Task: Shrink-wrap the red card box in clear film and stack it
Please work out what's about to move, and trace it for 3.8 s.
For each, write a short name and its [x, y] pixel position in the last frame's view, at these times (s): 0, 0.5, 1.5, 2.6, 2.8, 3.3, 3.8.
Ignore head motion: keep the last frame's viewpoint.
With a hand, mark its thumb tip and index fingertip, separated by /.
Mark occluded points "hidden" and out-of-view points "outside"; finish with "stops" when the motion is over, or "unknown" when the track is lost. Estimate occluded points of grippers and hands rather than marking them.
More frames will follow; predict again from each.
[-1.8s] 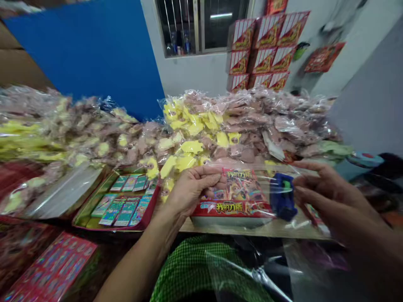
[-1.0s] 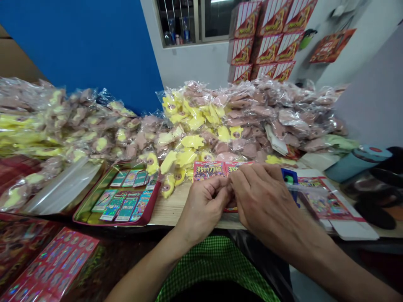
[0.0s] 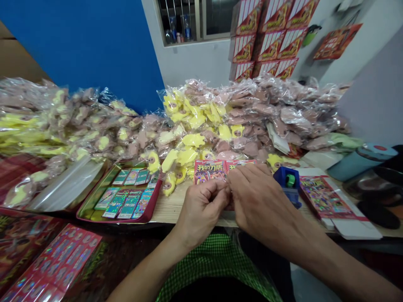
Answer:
clear plastic film sleeve: [230, 186] [227, 185] [227, 183] [225, 181] [226, 179] [247, 181] [228, 192]
left hand: [233, 189]/[235, 205] [229, 187]/[239, 191] [227, 183]/[235, 184] [223, 178]/[234, 175] [224, 177]/[234, 175] [208, 168]/[211, 168] [209, 169]/[205, 170]
right hand: [241, 189]/[231, 198] [239, 188]/[229, 196] [235, 179]/[228, 188] [231, 174]/[225, 180] [232, 176]/[222, 185] [353, 150]/[353, 158] outside

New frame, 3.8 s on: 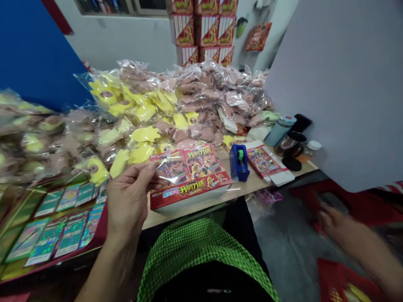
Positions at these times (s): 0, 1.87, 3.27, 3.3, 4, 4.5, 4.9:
clear plastic film sleeve: [186, 180] [199, 187] [199, 186] [200, 183] [201, 181] [194, 184] [191, 191]
left hand: [160, 163]/[159, 166] [167, 178]/[161, 178] [164, 178]/[157, 181] [165, 177]/[159, 180] [154, 184]/[150, 191] [157, 184]/[155, 193] [156, 189]/[148, 204]

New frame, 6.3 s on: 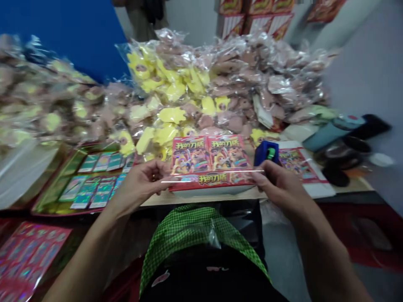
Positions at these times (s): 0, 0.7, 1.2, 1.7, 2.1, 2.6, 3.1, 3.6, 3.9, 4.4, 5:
clear plastic film sleeve: [213, 185] [212, 186] [211, 187] [220, 227] [193, 127] [217, 137] [215, 156] [219, 156] [219, 157] [223, 158] [226, 162]
left hand: [182, 182]/[171, 177] [180, 179]/[170, 178] [179, 181]/[170, 179] [190, 208]/[201, 199] [186, 130]/[184, 134] [185, 118]/[175, 120] [186, 176]/[175, 148] [184, 179]/[180, 152] [184, 178]/[179, 152] [182, 178]/[178, 154] [180, 181]/[179, 155]
right hand: [250, 172]/[259, 181] [253, 173]/[260, 181] [255, 176]/[259, 182] [269, 173]/[270, 169] [262, 172]/[257, 167] [248, 166]/[250, 172] [250, 164]/[263, 177] [256, 156]/[270, 175] [255, 157]/[265, 178] [267, 168]/[265, 188] [264, 167]/[278, 176]

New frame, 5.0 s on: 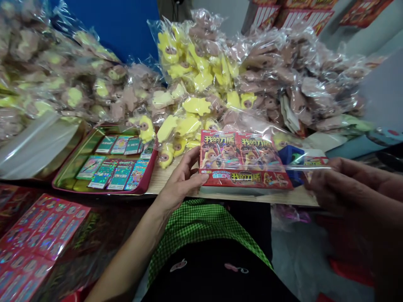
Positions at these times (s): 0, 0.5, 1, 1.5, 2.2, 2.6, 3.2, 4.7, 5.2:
clear plastic film sleeve: [261, 161] [252, 156] [254, 149] [258, 141] [273, 154] [267, 153] [264, 155] [277, 153] [288, 156]
left hand: [209, 175]/[205, 148] [209, 175]/[205, 147] [211, 172]/[203, 146] [211, 171]/[203, 147] [212, 170]/[203, 147] [213, 162]/[202, 148] [211, 163]/[201, 148] [227, 164]/[216, 155] [238, 153]/[225, 144]
right hand: [323, 171]/[324, 182] [298, 169]/[307, 187] [288, 168]/[294, 180] [286, 166]/[289, 177] [290, 163]/[298, 176] [287, 166]/[295, 179] [287, 168]/[286, 176] [287, 168]/[273, 159] [306, 169]/[291, 147]

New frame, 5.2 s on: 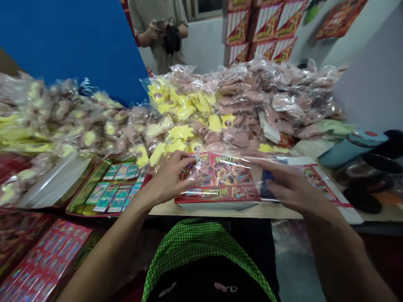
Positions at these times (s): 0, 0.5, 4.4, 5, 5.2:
red card box: [217, 180] [217, 180] [205, 183] [198, 186] [194, 183]
clear plastic film sleeve: [227, 174] [264, 102] hidden hidden hidden
clear plastic film sleeve: hidden hidden [213, 174] [220, 193] [216, 194]
left hand: [202, 173]/[198, 164] [185, 248]/[208, 209] [177, 171]/[177, 175] [155, 199]/[181, 177] [179, 226]/[182, 179]
right hand: [259, 182]/[247, 164] [270, 228]/[245, 204] [246, 173]/[251, 180] [246, 182]/[250, 192] [245, 183]/[247, 193]

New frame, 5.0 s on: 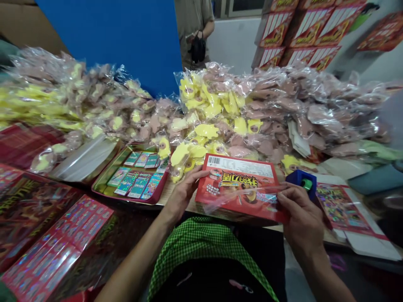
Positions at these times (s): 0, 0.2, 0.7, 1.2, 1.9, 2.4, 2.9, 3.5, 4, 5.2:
clear plastic film sleeve: [244, 199] [241, 199] [243, 189] [243, 192] [237, 197] [240, 194] stops
left hand: [191, 194]/[209, 175] [207, 225]/[212, 178] [210, 184]/[206, 185] [203, 177]/[203, 179] [202, 190]/[203, 196] [204, 188]/[208, 191] [206, 186]/[208, 189] [208, 190]/[209, 193] [208, 189]/[210, 194] [206, 193]/[211, 195]
right hand: [278, 193]/[280, 204] [278, 193]/[278, 205] [278, 194]/[280, 203] [220, 180]/[214, 181] [214, 186]/[211, 196] [216, 186]/[212, 196] [215, 186]/[208, 189] [214, 181]/[213, 189] [221, 191]/[211, 197] [216, 191]/[212, 195]

